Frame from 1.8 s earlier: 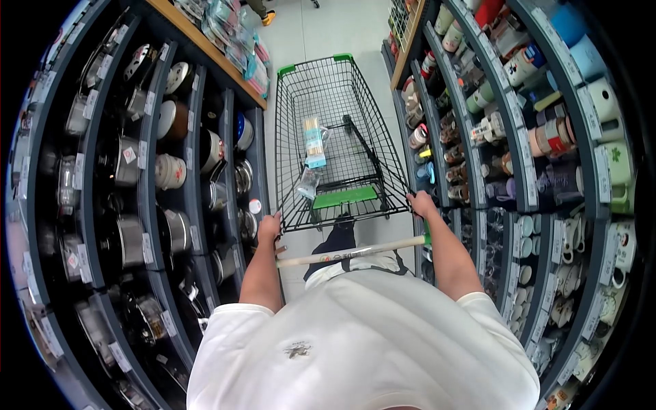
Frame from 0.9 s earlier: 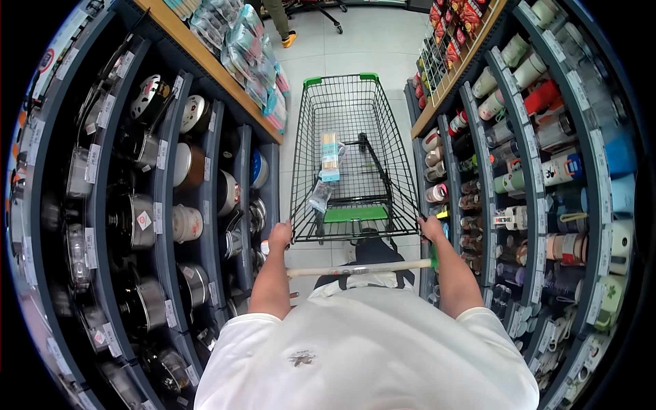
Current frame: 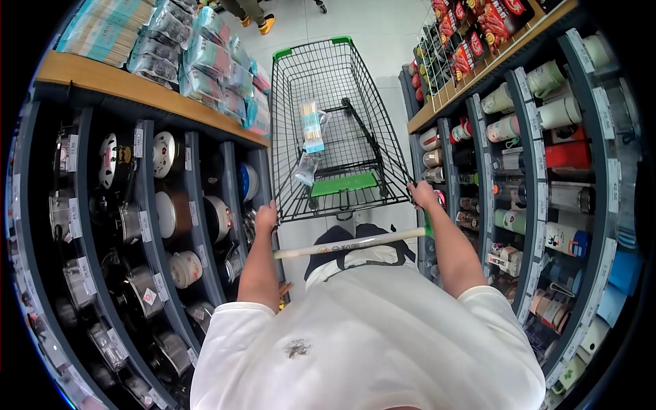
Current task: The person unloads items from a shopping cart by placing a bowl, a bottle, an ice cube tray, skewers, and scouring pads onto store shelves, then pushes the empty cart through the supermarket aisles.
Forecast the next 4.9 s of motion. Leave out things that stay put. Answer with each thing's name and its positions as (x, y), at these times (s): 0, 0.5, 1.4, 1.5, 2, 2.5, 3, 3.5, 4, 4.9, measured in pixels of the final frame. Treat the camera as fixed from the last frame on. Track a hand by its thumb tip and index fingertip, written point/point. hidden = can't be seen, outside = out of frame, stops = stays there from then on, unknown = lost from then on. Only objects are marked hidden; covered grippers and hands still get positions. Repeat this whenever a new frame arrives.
black wire shopping cart with green trim: (330, 139) (313, 108) (299, 65) (300, 61) (297, 34) (297, 34) (290, 34) (293, 30) (294, 30) (262, 4)
pack of bamboo sticks with blue label: (312, 127) (312, 127) (312, 127) (312, 127) (312, 127) (312, 127) (312, 127) (287, 41) (284, 32) (237, 28)
left hand: (273, 201)/(271, 212) (259, 169)/(257, 181) (248, 118)/(248, 133) (250, 113)/(250, 128) (258, 100)/(255, 109) (256, 94)/(254, 103) (255, 93)/(253, 100) (255, 93)/(252, 101) (252, 89)/(251, 97) (248, 71)/(243, 65)
right hand: (408, 184)/(414, 194) (393, 153)/(398, 162) (381, 109)/(387, 118) (382, 104)/(387, 113) (364, 53)/(369, 47) (313, 86)/(313, 89) (301, 80)/(301, 81) (298, 47)/(298, 50) (304, 39)/(303, 41) (221, 2)/(223, 5)

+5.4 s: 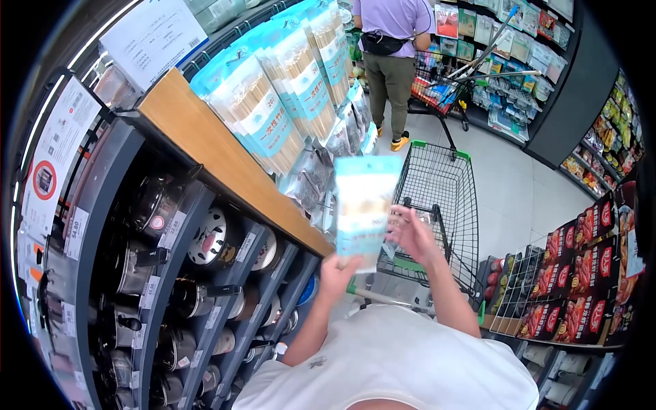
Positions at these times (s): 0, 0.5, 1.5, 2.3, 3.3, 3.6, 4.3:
pack of bamboo sticks with blue label: (364, 212) (285, 129) (283, 124) (265, 123) stops
pack of steel wool scourers: (388, 256) (388, 256) (388, 256) (388, 256) (388, 256) (388, 256) (398, 238)
left hand: (359, 260)/(358, 255) (308, 181)/(308, 175) (313, 168)/(316, 163) (346, 208)/(349, 205) (373, 251)/(367, 255) stops
right hand: (413, 210)/(391, 209) (393, 234)/(377, 229) (397, 239)/(384, 232) (431, 276)/(434, 274) (415, 257)/(416, 260) (384, 256)/(386, 259) (394, 246)/(398, 236)

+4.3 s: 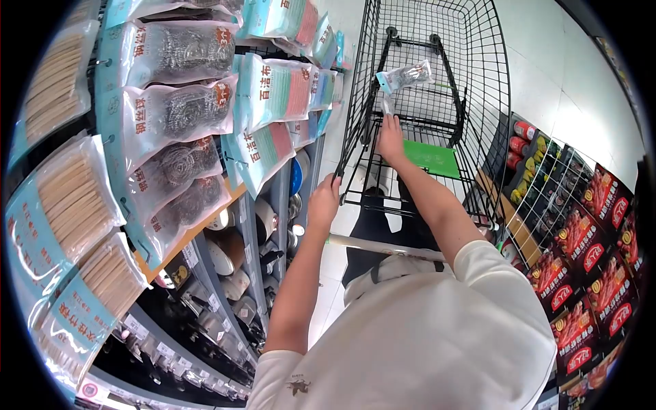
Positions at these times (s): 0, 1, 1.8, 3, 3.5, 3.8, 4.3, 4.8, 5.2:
black wire shopping cart with green trim: (425, 108) (436, 135) (436, 135) (436, 135) (436, 135) (436, 135) (443, 123) (448, 104) (458, 82)
pack of steel wool scourers: (387, 107) (369, 193) (247, 248) (211, 247) (195, 218) (193, 205) (190, 210) stops
left hand: (337, 179)/(333, 179) (364, 226)/(344, 197) (233, 272)/(223, 258) (151, 290)/(152, 279) (164, 268)/(169, 255) (185, 263)/(189, 251) (344, 195)/(336, 185) (351, 172)/(343, 164) (364, 145)/(357, 130)
right hand: (380, 132)/(384, 116) (385, 215)/(378, 207) (289, 299)/(275, 271) (270, 290)/(239, 259) (309, 257)/(302, 215) (412, 199)/(416, 179) (458, 201)/(463, 193) (468, 190)/(474, 178) (481, 174)/(488, 164)

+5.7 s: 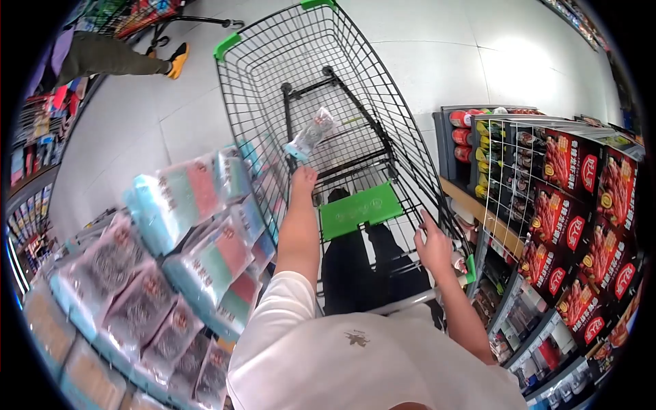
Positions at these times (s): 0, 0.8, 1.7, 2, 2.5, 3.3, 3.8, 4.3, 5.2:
black wire shopping cart with green trim: (333, 143) (337, 150) (339, 177) (341, 182) (345, 184) (345, 187) (347, 181) (360, 188) (351, 88)
pack of steel wool scourers: (311, 134) (306, 129) (214, 308) (196, 323) (181, 309) stops
left hand: (302, 165)/(304, 168) (300, 143)/(300, 141) (214, 397)/(210, 389) outside outside (248, 392)/(221, 404) (294, 299)/(265, 289) (278, 263)/(263, 251) (266, 173)/(263, 174)
right hand: (420, 233)/(425, 212) (420, 236)/(425, 215) (420, 235)/(427, 212) (419, 235)/(427, 211) (418, 235)/(427, 211) (419, 236)/(428, 216) (420, 231)/(426, 215) (430, 223)/(432, 214) (462, 176)/(464, 180)

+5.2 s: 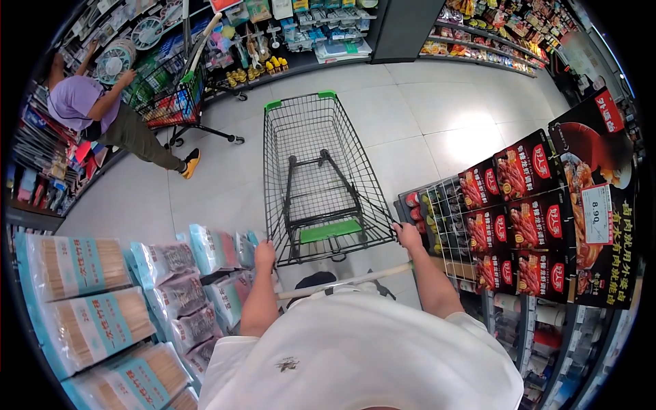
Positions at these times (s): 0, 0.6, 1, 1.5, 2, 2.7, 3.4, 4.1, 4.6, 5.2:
black wire shopping cart with green trim: (318, 184) (320, 153) (331, 126) (340, 110) (344, 95) (352, 86) (355, 88) (356, 83) (362, 80) (383, 73)
left hand: (271, 241)/(269, 244) (268, 203)/(266, 208) (272, 168)/(269, 173) (279, 133)/(276, 139) (288, 110)/(283, 111) (290, 98)/(289, 98) (291, 91)/(291, 92) (296, 83)/(295, 83) (302, 78)/(302, 79) (321, 69)/(321, 69)
right hand: (395, 224)/(400, 229) (392, 198)/(398, 207) (392, 172)/(396, 184) (398, 136)/(401, 142) outside outside outside outside (399, 114)/(412, 117) (397, 125)/(394, 136)

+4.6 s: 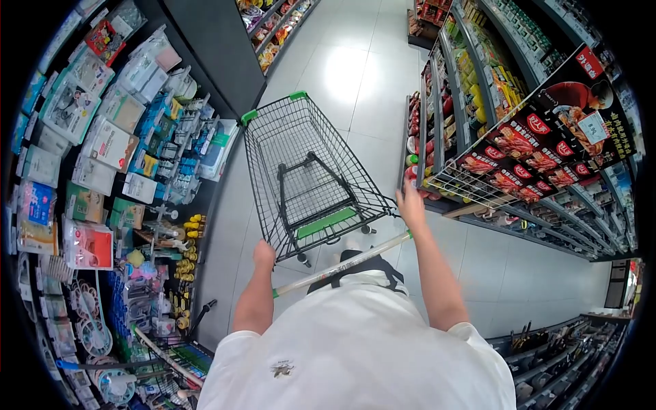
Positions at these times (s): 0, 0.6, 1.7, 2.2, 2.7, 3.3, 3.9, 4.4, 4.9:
black wire shopping cart with green trim: (305, 182) (315, 156) (344, 105) (354, 95) (351, 88) (336, 78) (325, 86) (317, 103) (302, 133)
left hand: (267, 247)/(265, 246) (264, 218)/(263, 217) (281, 144)/(277, 145) (289, 127)/(284, 131) (284, 110)/(279, 113) (274, 85)/(270, 87) (265, 85)/(262, 87) (260, 93)/(256, 93) (249, 109)/(246, 108)
right hand: (397, 192)/(406, 180) (392, 193)/(397, 201) (396, 141)/(399, 152) (400, 134)/(402, 144) (388, 128)/(389, 139) (353, 124)/(351, 135) (327, 138)/(324, 149) (304, 161)/(300, 171) (273, 199)/(268, 209)

